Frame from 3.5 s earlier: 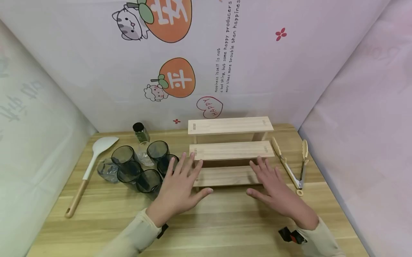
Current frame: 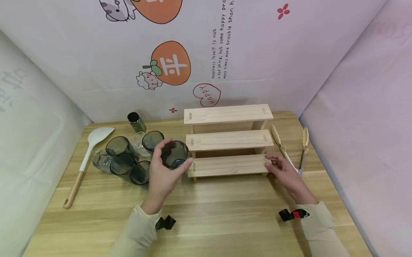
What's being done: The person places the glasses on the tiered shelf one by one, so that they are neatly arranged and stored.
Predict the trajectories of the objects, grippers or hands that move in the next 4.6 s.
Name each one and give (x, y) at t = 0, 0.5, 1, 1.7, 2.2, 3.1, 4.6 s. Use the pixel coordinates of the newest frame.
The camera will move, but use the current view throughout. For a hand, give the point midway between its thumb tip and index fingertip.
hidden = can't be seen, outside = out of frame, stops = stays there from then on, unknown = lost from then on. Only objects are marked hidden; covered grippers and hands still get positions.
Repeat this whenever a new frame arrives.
tall smoky blue glass: (175, 156) (232, 114) (263, 94) stops
left hand: (187, 149) (243, 98) (277, 78) (274, 73) (186, 122) (172, 128) (161, 132)

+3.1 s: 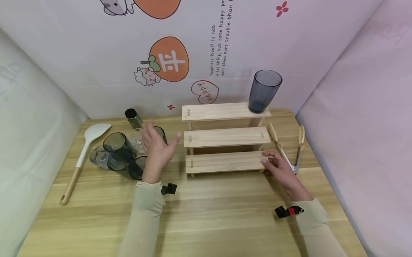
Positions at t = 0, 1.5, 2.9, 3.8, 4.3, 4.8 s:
tall smoky blue glass: (159, 136) (155, 138) (163, 130) (193, 90) (224, 91) (228, 93)
left hand: (169, 125) (159, 129) (169, 120) (202, 76) (235, 75) (240, 78)

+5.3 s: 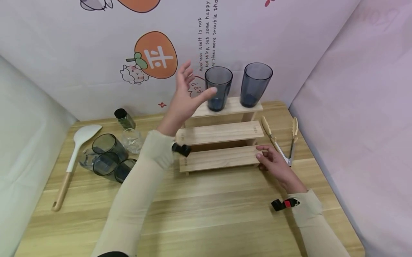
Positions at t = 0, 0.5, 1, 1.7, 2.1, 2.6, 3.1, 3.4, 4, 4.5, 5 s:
tall smoky blue glass: (125, 171) (125, 171) (135, 172) (147, 165) (148, 165) (148, 164) (147, 155) (146, 128) (179, 93) (186, 91) (187, 91)
left hand: (206, 76) (150, 155) (145, 165) (154, 158) (155, 158) (156, 157) (154, 145) (155, 119) (188, 80) (196, 77) (172, 75)

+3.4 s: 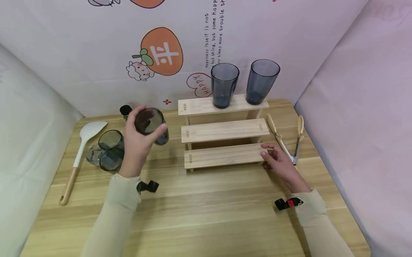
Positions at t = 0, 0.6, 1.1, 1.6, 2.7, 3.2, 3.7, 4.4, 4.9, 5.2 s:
tall smoky blue glass: (153, 125) (186, 89) (192, 88) stops
smoky gray glass: (111, 161) (111, 161) (111, 161) (111, 161) (120, 161) (126, 162) (127, 163) (130, 163) (137, 159) (160, 141)
left hand: (161, 116) (194, 77) (202, 74) (179, 72) (124, 152) (128, 155) (131, 156) (136, 158) (145, 152) (171, 136)

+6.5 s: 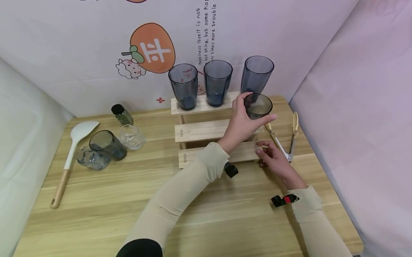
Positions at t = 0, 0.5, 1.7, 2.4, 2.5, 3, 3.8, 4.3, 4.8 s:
smoky gray glass: (108, 145) (108, 145) (108, 145) (107, 145) (107, 145) (114, 156) (116, 157) (117, 157) (135, 145)
left hand: (267, 103) (264, 103) (140, 137) (109, 135) (110, 135) (115, 147) (118, 148) (122, 149) (140, 136)

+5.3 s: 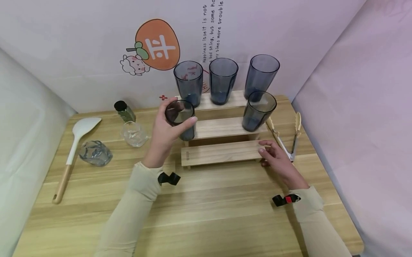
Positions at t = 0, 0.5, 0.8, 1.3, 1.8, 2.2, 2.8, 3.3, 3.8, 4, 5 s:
smoky gray glass: (182, 119) (191, 117) stops
small clear glass: (134, 134) (134, 134) (134, 134) (134, 134) (134, 134) (135, 135) (137, 137) (137, 137) (141, 140) (147, 140) (235, 137)
left hand: (190, 108) (195, 106) (187, 107) (138, 126) (138, 124) (137, 126) (141, 129) (140, 130) (148, 133) (156, 136) (246, 138)

